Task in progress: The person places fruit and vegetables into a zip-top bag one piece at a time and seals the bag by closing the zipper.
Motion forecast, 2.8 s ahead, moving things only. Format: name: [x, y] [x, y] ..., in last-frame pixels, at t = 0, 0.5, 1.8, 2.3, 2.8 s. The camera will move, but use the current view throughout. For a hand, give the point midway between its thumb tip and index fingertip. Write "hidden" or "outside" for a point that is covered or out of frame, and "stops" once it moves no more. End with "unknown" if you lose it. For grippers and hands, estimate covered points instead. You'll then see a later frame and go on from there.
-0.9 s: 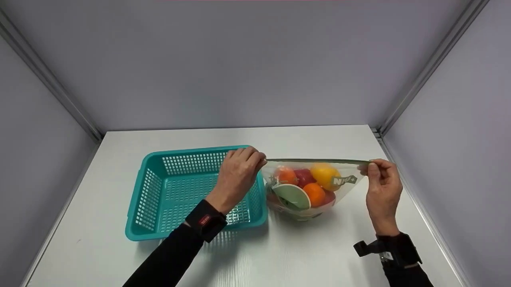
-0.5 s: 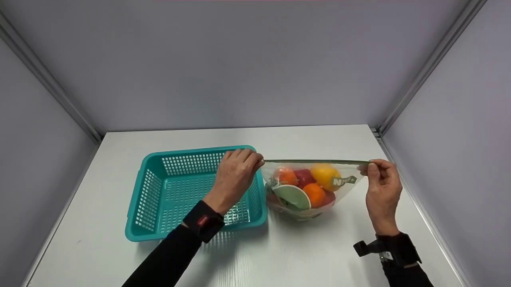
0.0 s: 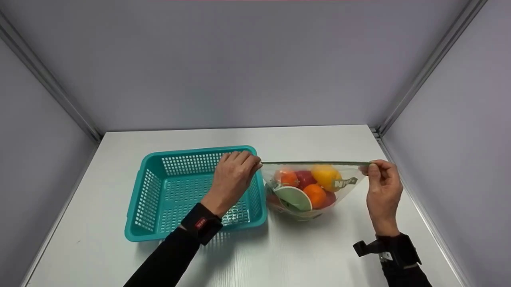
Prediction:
left hand: [259, 163] [267, 170] [280, 164] [279, 165] [289, 190]
right hand: [370, 164] [368, 160] [333, 176] [330, 169] [324, 170]

